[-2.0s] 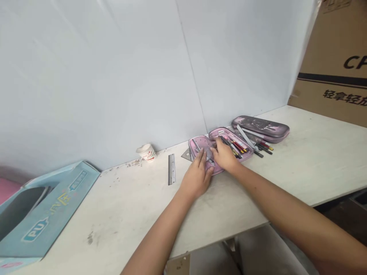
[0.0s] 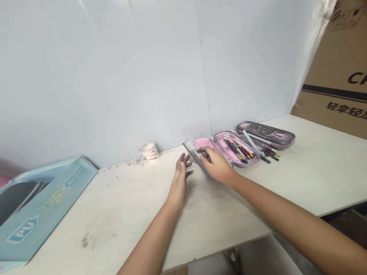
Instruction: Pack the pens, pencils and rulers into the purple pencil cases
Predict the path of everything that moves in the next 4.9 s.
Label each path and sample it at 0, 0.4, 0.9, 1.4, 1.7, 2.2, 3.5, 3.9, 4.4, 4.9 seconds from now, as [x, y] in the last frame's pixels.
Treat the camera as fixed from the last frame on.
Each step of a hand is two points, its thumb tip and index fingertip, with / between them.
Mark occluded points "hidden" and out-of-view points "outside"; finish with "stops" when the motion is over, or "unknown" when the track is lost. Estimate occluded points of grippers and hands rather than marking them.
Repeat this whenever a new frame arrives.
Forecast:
purple pencil case with pink lining: [225, 150] [225, 150] [225, 150] [225, 150] [225, 150] [225, 150] [207, 155] [200, 156] [212, 163] [212, 170]
gray straight ruler: [197, 159] [210, 151] [211, 151] [214, 155] hidden hidden hidden hidden hidden hidden
gray triangular set square: hidden [193, 156] [187, 167] [190, 178] [213, 156] [216, 157] hidden hidden hidden hidden
left hand: [183, 162]/[187, 153] [188, 162]/[192, 156] [184, 172]/[183, 171] [187, 175]/[188, 168] [197, 167]/[203, 155] [199, 173]/[203, 166] [215, 147]/[204, 145] [202, 142]/[194, 144] [232, 158]/[214, 153] [225, 154]/[219, 158]
right hand: [203, 158]/[197, 152] [215, 154]/[211, 149] [215, 154]/[212, 152] [190, 172]/[186, 164] [214, 152]/[211, 153] [246, 144]/[245, 142] [231, 140]/[224, 143] [218, 160]/[218, 166] [247, 150]/[249, 155] [220, 149]/[223, 152]

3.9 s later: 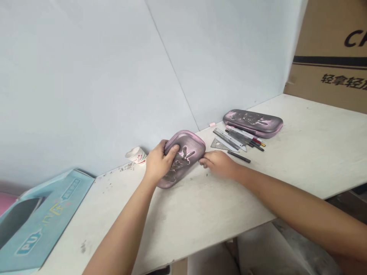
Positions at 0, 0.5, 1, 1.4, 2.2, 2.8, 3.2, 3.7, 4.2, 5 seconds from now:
purple pencil case with pink lining: [181, 158] [193, 164] [189, 174] [191, 174] [197, 157] [215, 147] [190, 151] [107, 211] [96, 223] [96, 223]
purple pencil case with pink lining: [253, 122] [253, 122] [253, 122] [253, 122] [253, 122] [253, 122] [253, 122] [253, 122] [253, 122] [243, 122]
gray straight ruler: [227, 140] [227, 140] [227, 140] [227, 140] [227, 140] [227, 140] [227, 140] [227, 140] [227, 140] [218, 133]
left hand: [176, 146]/[172, 148] [209, 159]/[194, 154] [200, 157]/[199, 159] [194, 161]/[196, 160] [169, 132]/[183, 126] [179, 128]/[197, 125] [182, 172]/[175, 160] [98, 228]/[94, 215] [147, 200]/[143, 187] [260, 143]/[234, 126]
right hand: [199, 161]/[200, 166] [227, 147]/[230, 151] [192, 153]/[196, 156] [194, 156]/[201, 156] [192, 161]/[190, 128] [219, 139]/[223, 110] [202, 172]/[203, 152] [108, 234]/[115, 219] [152, 202]/[150, 199] [252, 122]/[250, 117]

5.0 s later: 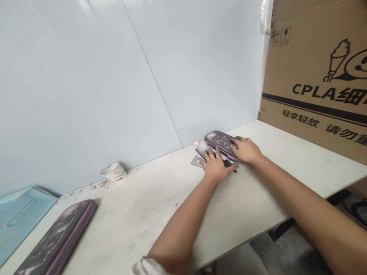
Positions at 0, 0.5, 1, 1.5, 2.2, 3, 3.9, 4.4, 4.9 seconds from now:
purple pencil case with pink lining: [225, 144] [197, 158] [186, 166] [154, 158] [163, 166] [159, 167] [159, 159] [154, 163] [151, 172]
gray straight ruler: [201, 154] [175, 164] [161, 174] hidden hidden hidden hidden hidden hidden
pile of pens and set squares: [221, 159] [184, 173] [168, 183] [166, 192] stops
left hand: [238, 165]/[216, 148] [197, 181]/[188, 161] [179, 186]/[176, 173] [160, 176]/[150, 168] [163, 181]/[161, 169] [156, 180]/[156, 166] [158, 176]/[156, 170] [152, 171]/[157, 172] [150, 172]/[159, 167]
right hand: [231, 146]/[230, 140] [199, 164]/[203, 157] [186, 182]/[193, 161] [173, 190]/[170, 171] [182, 174]/[187, 169] [193, 167]/[193, 167] [198, 163]/[198, 163] [175, 181]/[176, 175] [177, 178]/[183, 172]

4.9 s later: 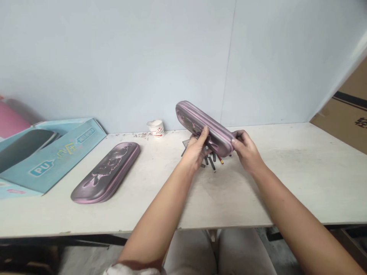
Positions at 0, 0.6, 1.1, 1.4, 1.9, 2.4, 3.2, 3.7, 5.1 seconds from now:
purple pencil case with pink lining: [205, 128] [246, 123] [294, 141] [296, 145] [290, 146] [284, 149] stops
pile of pens and set squares: [210, 158] [210, 158] [210, 158] [210, 158] [210, 158] [205, 149] [196, 151] stops
left hand: [208, 127]/[207, 128] [246, 135]/[226, 121] [259, 144]/[251, 133] [265, 151]/[261, 137] [271, 159]/[265, 149] [201, 151]/[200, 151] [197, 155]/[202, 149] [198, 140]/[202, 149] [214, 143]/[213, 152]
right hand: [232, 140]/[232, 139] [259, 144]/[257, 137] [325, 143]/[314, 142] [306, 147]/[301, 138] [275, 160]/[268, 153] [227, 145]/[226, 146] [206, 146]/[212, 143] [204, 149]/[203, 147] [214, 141]/[207, 138]

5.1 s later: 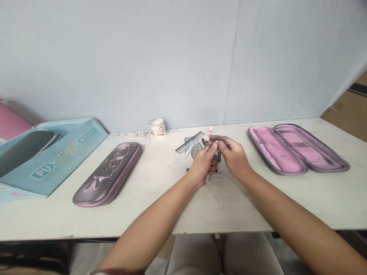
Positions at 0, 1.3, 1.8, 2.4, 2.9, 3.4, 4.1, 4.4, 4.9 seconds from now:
thick pale pink pen: [213, 145] [193, 142] [196, 143] [201, 145] [211, 140] [201, 144] [215, 145] [215, 146] [211, 147]
slim black pen: hidden [220, 137] [213, 141] [217, 143] [250, 133] hidden hidden hidden hidden
left hand: [219, 143]/[218, 152] [198, 139]/[199, 142] [201, 145]/[201, 139] [204, 149]/[204, 143] [212, 151]/[217, 142] [205, 146]/[203, 139] [217, 151]/[217, 144] stops
right hand: [219, 141]/[211, 138] [226, 144]/[227, 144] [224, 146]/[221, 143] [229, 142]/[224, 141] [246, 129]/[243, 133] [242, 146]/[239, 143] [222, 140]/[220, 136] [220, 142]/[219, 138] [215, 146]/[215, 147]

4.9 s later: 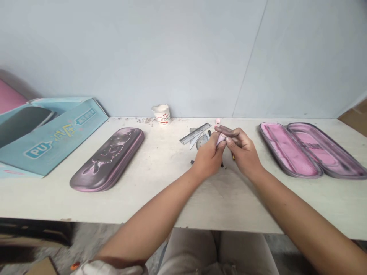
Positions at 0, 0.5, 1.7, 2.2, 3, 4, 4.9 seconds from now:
thick pale pink pen: [221, 139] [201, 139] [196, 137] [267, 118] hidden [346, 162] hidden
short black lead tube: [209, 166] [209, 166] [209, 166] [209, 166] [209, 166] [205, 162] [328, 147]
left hand: [224, 143]/[225, 137] [199, 124]/[207, 136] [184, 121]/[199, 127] [240, 103]/[254, 114] [318, 163]/[306, 150] [196, 151]/[200, 152] [314, 159]/[302, 152]
right hand: [226, 139]/[226, 140] [222, 145]/[213, 137] [214, 150]/[209, 156] [253, 140]/[252, 141] [330, 151]/[333, 150] [215, 162]/[212, 162] [324, 149]/[327, 151]

